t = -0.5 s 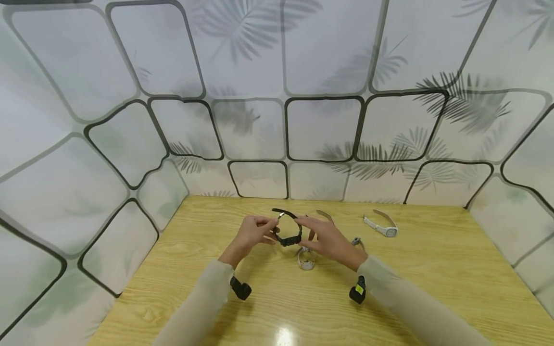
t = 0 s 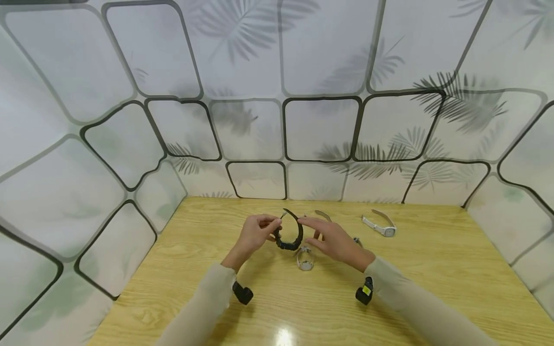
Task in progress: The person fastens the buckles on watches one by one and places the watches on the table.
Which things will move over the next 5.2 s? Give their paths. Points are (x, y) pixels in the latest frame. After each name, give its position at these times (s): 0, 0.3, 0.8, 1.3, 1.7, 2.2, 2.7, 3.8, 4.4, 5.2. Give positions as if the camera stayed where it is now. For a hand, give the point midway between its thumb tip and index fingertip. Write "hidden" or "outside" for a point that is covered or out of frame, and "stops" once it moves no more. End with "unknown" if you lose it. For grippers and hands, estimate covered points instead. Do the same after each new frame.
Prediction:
left hand: (282, 221) (285, 220) (287, 222) (288, 225) (291, 227) (286, 222) (285, 224) (289, 230) (285, 222) (284, 228)
right hand: (301, 231) (303, 221) (302, 219) (302, 222) (299, 225) (300, 225) (297, 228) (294, 236) (295, 229) (293, 231)

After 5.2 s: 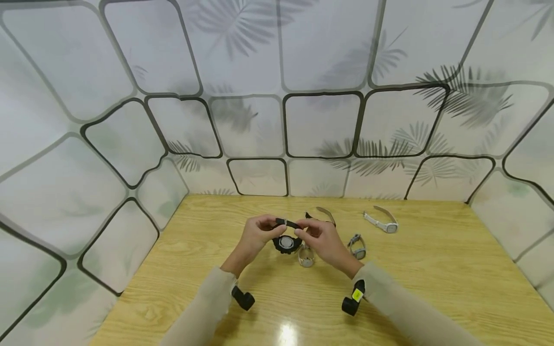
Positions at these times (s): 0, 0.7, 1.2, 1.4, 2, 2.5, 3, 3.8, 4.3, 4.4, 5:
chunky black sports watch: (287, 243) (283, 242) (282, 245) (283, 244) (285, 231) (286, 233) (288, 235) (292, 237) (294, 239) stops
left hand: (285, 225) (284, 223) (288, 230) (288, 230) (290, 231) (294, 231) (295, 232) (289, 229) (289, 232) (290, 232) (296, 225)
right hand: (294, 228) (293, 230) (288, 232) (290, 231) (292, 220) (288, 226) (290, 225) (294, 220) (299, 218) stops

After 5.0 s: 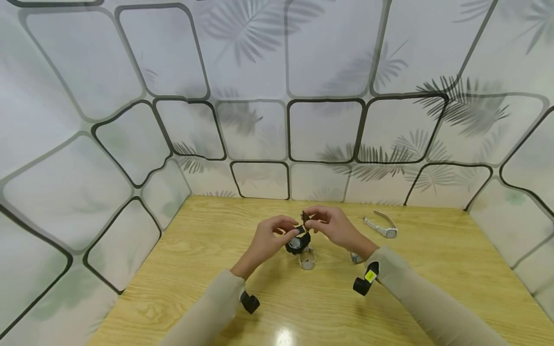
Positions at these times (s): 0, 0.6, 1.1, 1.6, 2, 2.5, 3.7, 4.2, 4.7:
left hand: (298, 227) (303, 229) (305, 232) (305, 233) (306, 232) (305, 232) (300, 234) (299, 238) (295, 233)
right hand: (303, 218) (305, 221) (306, 222) (308, 220) (309, 220) (306, 224) (302, 234) (304, 231) (304, 227)

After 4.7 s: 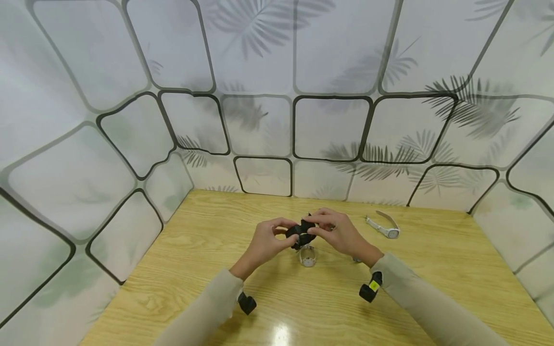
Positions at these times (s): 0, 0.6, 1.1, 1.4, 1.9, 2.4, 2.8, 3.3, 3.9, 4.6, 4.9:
left hand: (298, 231) (296, 230) (296, 229) (298, 229) (300, 226) (303, 228) (299, 228) (295, 228) (293, 227) (287, 223) (285, 223)

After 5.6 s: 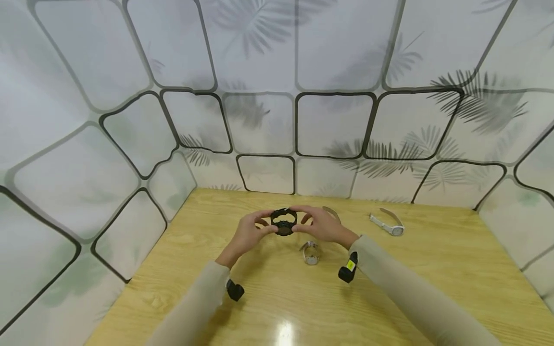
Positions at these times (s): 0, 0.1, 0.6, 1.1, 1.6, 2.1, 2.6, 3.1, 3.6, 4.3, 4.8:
left hand: (277, 219) (275, 218) (271, 221) (270, 222) (270, 222) (269, 222) (269, 222) (268, 221) (274, 205) (298, 206) (322, 212)
right hand: (291, 218) (288, 217) (283, 218) (281, 220) (281, 221) (281, 221) (281, 221) (282, 218) (305, 208) (330, 211) (339, 212)

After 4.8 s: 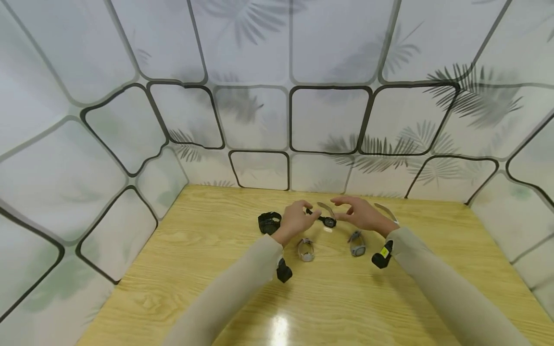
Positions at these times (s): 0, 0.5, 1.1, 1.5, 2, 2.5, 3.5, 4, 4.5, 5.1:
left hand: (316, 209) (322, 214) (323, 217) (320, 219) (319, 220) (317, 222) (315, 216) (315, 217) (315, 215) (315, 212)
right hand: (334, 208) (332, 213) (332, 218) (330, 219) (328, 221) (329, 221) (332, 215) stops

